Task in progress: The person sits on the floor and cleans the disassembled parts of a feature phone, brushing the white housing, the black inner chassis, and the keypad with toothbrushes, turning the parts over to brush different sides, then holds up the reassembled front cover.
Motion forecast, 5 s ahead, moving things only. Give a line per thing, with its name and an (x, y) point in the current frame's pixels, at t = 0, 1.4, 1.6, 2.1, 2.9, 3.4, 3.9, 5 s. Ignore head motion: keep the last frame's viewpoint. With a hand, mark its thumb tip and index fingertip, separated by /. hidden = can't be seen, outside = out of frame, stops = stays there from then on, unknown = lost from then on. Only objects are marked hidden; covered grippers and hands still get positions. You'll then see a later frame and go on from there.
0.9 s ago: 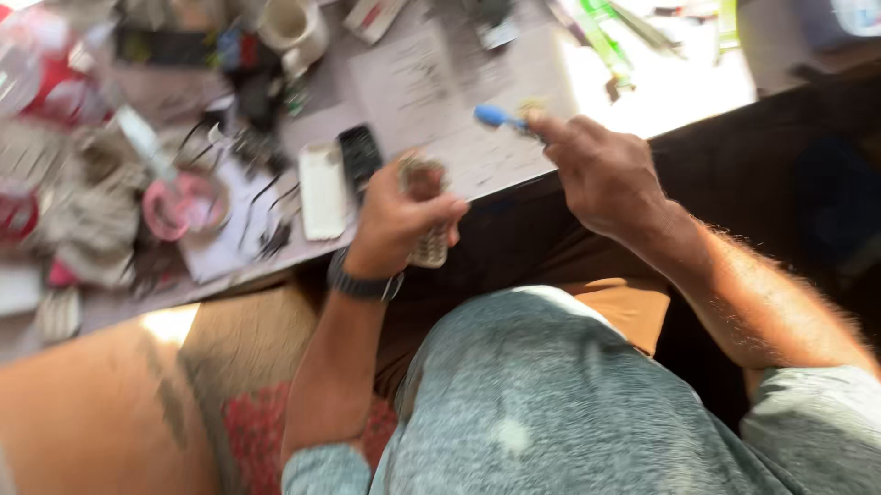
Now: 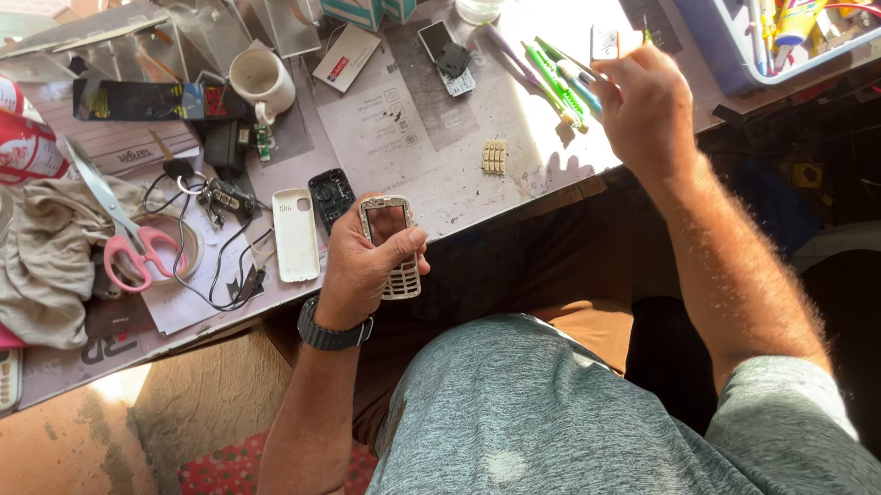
white phone front housing: (391, 247) (363, 255) (364, 265) (372, 270) (377, 273) (377, 270) (374, 280) (224, 403)
blue toothbrush: (582, 91) (583, 127) (583, 127) (583, 127) (583, 127) (583, 127) (583, 127) hidden
green and purple toothbrush: (530, 74) (453, 205) (471, 208) (473, 211) (473, 226) (466, 220) (459, 245) (454, 345)
left hand: (420, 231)/(405, 221) (395, 250)/(375, 199) (397, 270)/(387, 215) (405, 277)/(400, 227) (409, 284)/(406, 234) (408, 282)/(404, 230) (405, 289)/(400, 240) (252, 423)/(265, 401)
right hand: (598, 81)/(600, 74) (477, 219)/(458, 196) (488, 224)/(472, 198) (484, 220)/(454, 231) (495, 225)/(458, 237) (494, 223)/(457, 235) (490, 240)/(458, 250) (468, 346)/(462, 342)

